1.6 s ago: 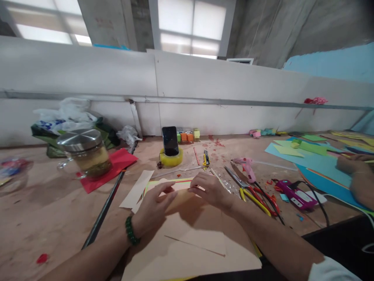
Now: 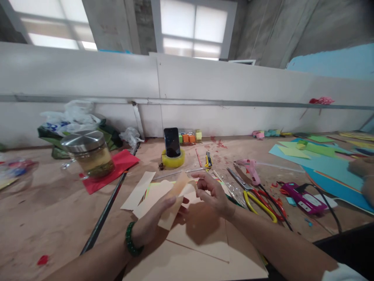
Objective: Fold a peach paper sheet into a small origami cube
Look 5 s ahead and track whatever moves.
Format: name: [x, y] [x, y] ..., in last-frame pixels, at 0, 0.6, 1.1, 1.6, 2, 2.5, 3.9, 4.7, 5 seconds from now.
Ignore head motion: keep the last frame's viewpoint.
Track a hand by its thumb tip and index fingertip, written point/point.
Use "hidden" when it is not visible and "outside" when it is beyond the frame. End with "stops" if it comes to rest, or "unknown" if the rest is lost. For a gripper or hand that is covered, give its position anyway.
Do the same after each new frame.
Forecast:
peach origami paper sheet: [175, 201] [182, 203] [179, 201] [179, 208] [180, 214] [183, 202] [182, 206] [184, 207] [185, 199]
left hand: [178, 197]/[187, 202] [173, 199]/[178, 203] [175, 195]/[178, 198] unknown
right hand: [197, 192]/[192, 177] [204, 183]/[197, 175] [203, 172]/[195, 173] [204, 176]/[191, 174] [192, 192]/[195, 190] [199, 213]/[193, 182] [203, 210]/[196, 178] [194, 196]/[192, 188] [194, 186]/[194, 189]

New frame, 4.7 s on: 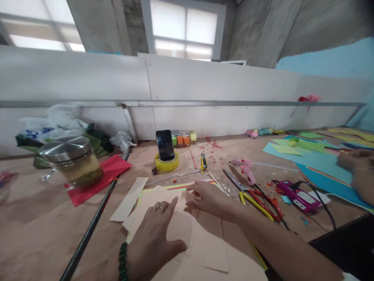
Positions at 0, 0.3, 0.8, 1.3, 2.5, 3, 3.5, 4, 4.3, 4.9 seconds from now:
peach origami paper sheet: [178, 215] [179, 206] [174, 204] [174, 208] [180, 206] [180, 201] [179, 203] [180, 202] [177, 203] [179, 207]
left hand: [177, 242]/[178, 198] [172, 224]/[173, 191] [173, 216]/[170, 185] [163, 203]/[171, 187] [159, 206]/[172, 200] [168, 211]/[161, 224] [169, 215]/[155, 229] [168, 215]/[178, 206] [172, 221]/[180, 221] [153, 238]/[158, 248]
right hand: [189, 202]/[187, 193] [189, 191]/[189, 194] [192, 195]/[189, 201] [186, 205]/[182, 207] [204, 206]/[193, 213] [193, 209]/[187, 197] [192, 194]/[196, 197] [194, 194]/[196, 194] [187, 212]/[192, 207] [206, 200]/[205, 195]

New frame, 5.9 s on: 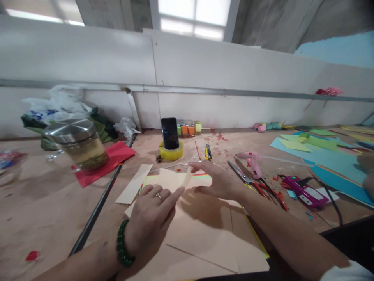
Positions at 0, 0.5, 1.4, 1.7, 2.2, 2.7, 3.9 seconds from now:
peach origami paper sheet: [180, 184] [186, 195] [185, 192] [179, 187] [183, 186] [180, 187] [180, 192]
left hand: [172, 199]/[184, 191] [184, 216]/[193, 214] [173, 199]/[176, 189] [170, 190]/[168, 172] [171, 194]/[179, 183] [183, 212]/[182, 205] [169, 194]/[172, 200]
right hand: [196, 187]/[189, 171] [204, 191]/[194, 195] [202, 190]/[200, 195] [194, 183]/[198, 184] [198, 182]/[194, 169] [193, 197]/[189, 201] [194, 185]/[185, 178]

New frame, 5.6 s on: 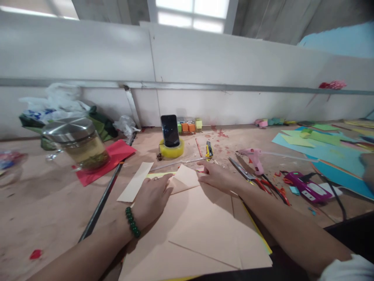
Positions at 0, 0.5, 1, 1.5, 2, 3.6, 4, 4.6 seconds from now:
peach origami paper sheet: [185, 179] [184, 180] [184, 181] [187, 178] [187, 183] [185, 188] [188, 187] [173, 174]
left hand: [168, 185]/[173, 176] [188, 210]/[186, 195] [179, 209]/[166, 208] [171, 187]/[175, 180] [179, 212]/[188, 201] [184, 206]/[186, 204] [177, 197]/[172, 204] [172, 188]/[181, 183]
right hand: [200, 178]/[196, 165] [195, 191]/[191, 192] [218, 184]/[216, 184] [216, 181]/[212, 181] [204, 184]/[201, 190] [201, 199]/[198, 204] unknown

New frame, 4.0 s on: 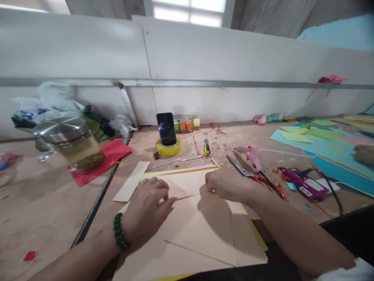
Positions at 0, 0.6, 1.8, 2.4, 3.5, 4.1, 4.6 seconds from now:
peach origami paper sheet: [184, 186] [168, 172] [185, 187] stops
left hand: [173, 196]/[168, 203] [167, 187]/[176, 182] [179, 210]/[182, 212] [179, 212]/[177, 219] [175, 211]/[182, 212] [173, 214]/[181, 214] [173, 214]/[180, 216]

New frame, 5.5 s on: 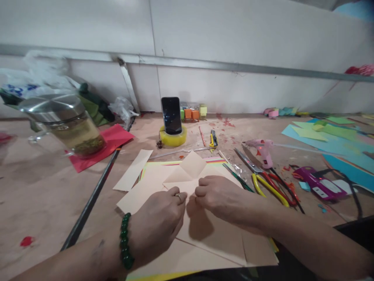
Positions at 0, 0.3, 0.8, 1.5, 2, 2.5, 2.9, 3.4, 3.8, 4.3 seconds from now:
peach origami paper sheet: [189, 178] [192, 179] [193, 179] [193, 179] [191, 176] [190, 175] [185, 181] [185, 182] [182, 184] [182, 184]
left hand: [184, 210]/[186, 214] [182, 209]/[186, 214] [181, 210]/[186, 214] [183, 209]/[184, 217] [181, 200]/[186, 202] [173, 192]/[178, 196] [181, 213]/[186, 217] [185, 217]/[191, 220] [180, 219]/[188, 223] [175, 224]/[189, 222]

